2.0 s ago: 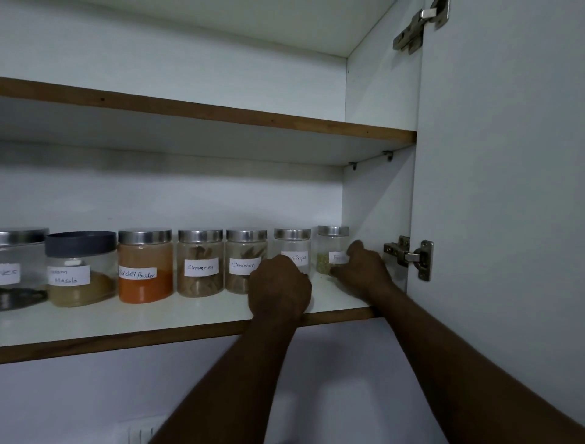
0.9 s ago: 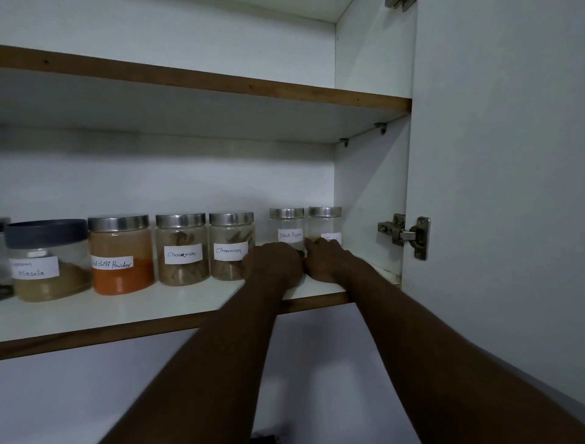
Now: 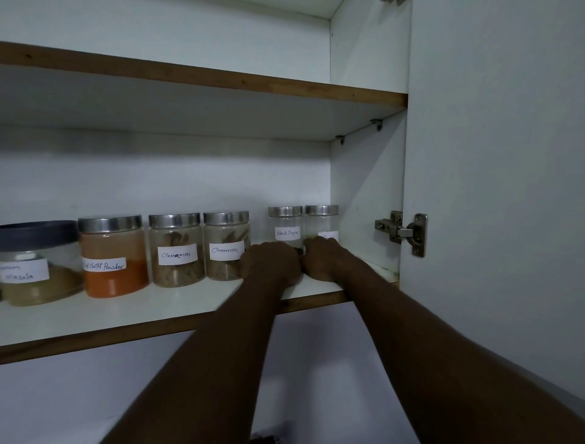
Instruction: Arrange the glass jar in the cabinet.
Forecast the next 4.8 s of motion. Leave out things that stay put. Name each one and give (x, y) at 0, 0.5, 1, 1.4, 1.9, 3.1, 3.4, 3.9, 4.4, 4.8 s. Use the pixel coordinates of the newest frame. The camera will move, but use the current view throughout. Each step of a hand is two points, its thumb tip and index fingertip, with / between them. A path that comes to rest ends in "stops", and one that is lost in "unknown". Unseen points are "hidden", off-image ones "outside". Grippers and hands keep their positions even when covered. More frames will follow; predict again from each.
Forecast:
steel-lidded cinnamon jar: (227, 245) (228, 241) (233, 241) (242, 236) stops
steel-lidded cinnamon jar: (176, 250) (176, 250) (176, 250) (176, 250) (176, 250) (176, 245) (174, 248) (190, 240) (198, 238) (201, 238)
left hand: (295, 259)/(280, 258) (242, 267)/(240, 270) (231, 269)/(219, 266) (241, 268)/(227, 262) (241, 265)/(230, 261) (204, 274)/(203, 272) (159, 281)/(145, 285) (182, 277)/(175, 268) (192, 268)/(183, 260) (193, 274)/(186, 263)
right hand: (300, 257)/(310, 253) (284, 266)/(292, 257) (232, 273)/(248, 247) (244, 263)/(260, 255) (246, 261)/(256, 258) (237, 270)/(256, 251) (192, 282)/(207, 247) (185, 270)/(201, 254) (196, 268)/(205, 258) (198, 268)/(206, 258)

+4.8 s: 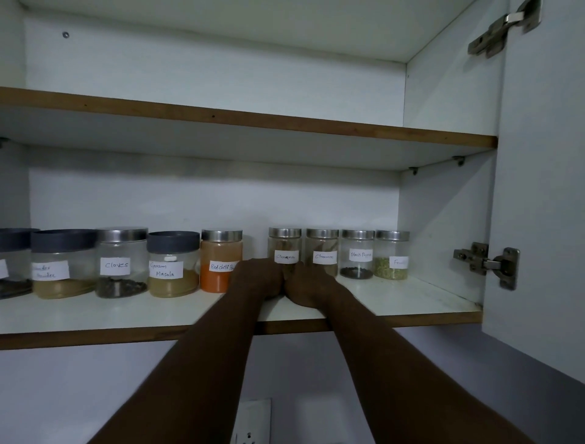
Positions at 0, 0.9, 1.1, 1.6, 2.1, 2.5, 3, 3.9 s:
red chilli powder jar: (221, 261) (221, 261) (224, 259) (233, 256) (244, 254) (248, 253) (247, 253) (244, 252)
left hand: (278, 284)/(270, 273) (274, 286)/(267, 280) (215, 286)/(213, 292) (226, 290)/(214, 278) (230, 285)/(228, 275) (234, 283)/(231, 276) (237, 280)/(231, 277) (159, 286)/(147, 283)
right hand: (287, 279)/(289, 271) (275, 284)/(290, 269) (253, 291)/(265, 272) (217, 290)/(237, 261) (222, 288)/(249, 258) (225, 288)/(247, 260) (228, 289)/(244, 262) (156, 292)/(183, 248)

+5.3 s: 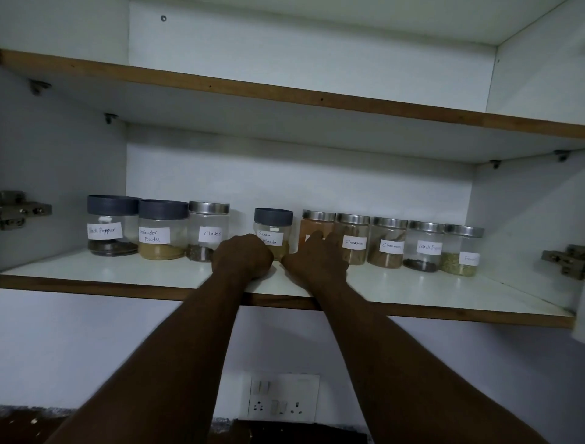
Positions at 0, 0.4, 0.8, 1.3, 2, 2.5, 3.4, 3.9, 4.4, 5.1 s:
steel-lidded cloves jar: (208, 231) (208, 231) (208, 231) (208, 231) (208, 231) (211, 230) (241, 227) stops
grey-lidded coriander powder jar: (163, 230) (163, 230) (163, 230) (163, 230) (163, 230) (163, 230) (163, 230) (163, 230) (165, 229) (191, 226)
left hand: (264, 254)/(254, 253) (265, 254)/(256, 253) (265, 258)/(254, 253) (267, 259)/(258, 252) (267, 260)/(255, 256) (220, 252)/(193, 250) (230, 250)/(222, 252) (230, 250)/(221, 252) (170, 247)/(145, 239) (177, 253)/(171, 245)
right hand: (281, 256)/(313, 238) (281, 256)/(313, 238) (273, 266)/(284, 250) (272, 265)/(282, 253) (275, 266)/(284, 252) (227, 263)/(243, 231) (225, 262)/(242, 236) (231, 261)/(244, 261) (211, 261)/(225, 261) (169, 256)/(196, 222)

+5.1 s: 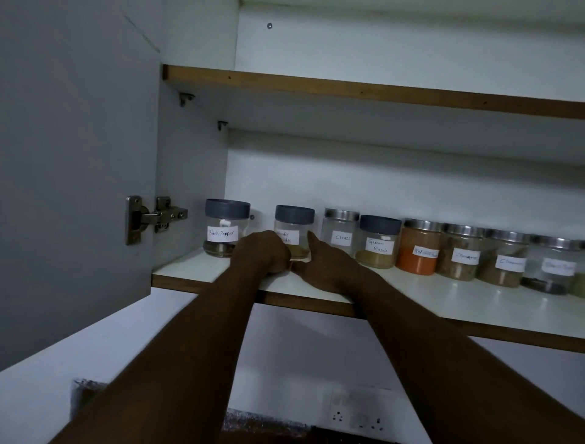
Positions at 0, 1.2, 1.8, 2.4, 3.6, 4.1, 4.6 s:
grey-lidded black pepper jar: (226, 227) (226, 227) (226, 227) (226, 227) (250, 227) stops
left hand: (284, 259)/(274, 250) (285, 254)/(275, 247) (284, 253)/(277, 246) (277, 249)/(270, 254) (252, 246)/(233, 246) (249, 248)/(232, 246) (245, 246)/(234, 243)
right hand: (283, 262)/(301, 229) (288, 263)/(311, 247) (286, 262)/(313, 248) (286, 263)/(312, 247) (249, 256)/(263, 234) (249, 258)/(262, 242) (243, 260)/(253, 249)

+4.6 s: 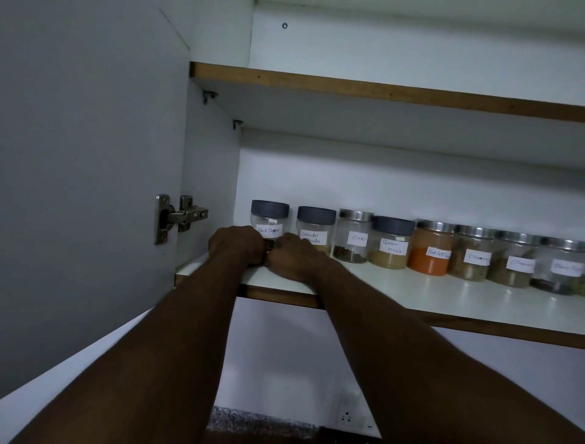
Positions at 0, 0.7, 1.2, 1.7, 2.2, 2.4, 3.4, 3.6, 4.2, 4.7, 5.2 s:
left hand: (262, 246)/(249, 243) (259, 248)/(252, 239) (259, 249)/(250, 240) (258, 255)/(243, 240) (330, 264)/(327, 251) (349, 265)/(345, 252) (347, 267)/(338, 256) (347, 267)/(339, 255) (351, 260)/(339, 243) (341, 241)/(333, 210) (331, 243)/(328, 208)
right hand: (260, 260)/(267, 249) (263, 259)/(273, 253) (262, 258)/(273, 250) (274, 264)/(286, 256) (349, 266)/(369, 247) (362, 263)/(379, 242) (351, 268)/(366, 241) (351, 269)/(365, 241) (352, 269)/(362, 243) (347, 267)/(361, 241) (347, 268)/(361, 240)

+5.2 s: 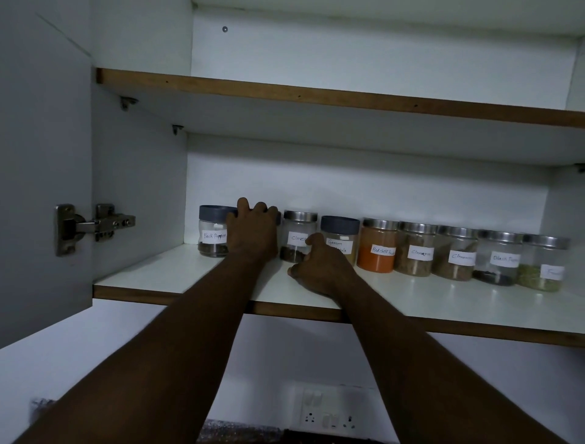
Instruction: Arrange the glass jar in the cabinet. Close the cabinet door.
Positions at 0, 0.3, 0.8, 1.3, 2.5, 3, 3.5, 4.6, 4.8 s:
wood-grain cabinet door with white inside: (46, 160) (46, 160) (46, 160) (46, 160) (46, 160) (46, 160) outside (235, 121) (226, 122)
left hand: (275, 246)/(272, 211) (280, 231)/(278, 194) (297, 219)/(299, 212) (299, 218)/(301, 211) outside/(17, 376) unknown
right hand: (289, 270)/(306, 241) (289, 269)/(306, 241) (288, 268)/(303, 242) (288, 267)/(303, 244) (56, 424)/(33, 415) unknown

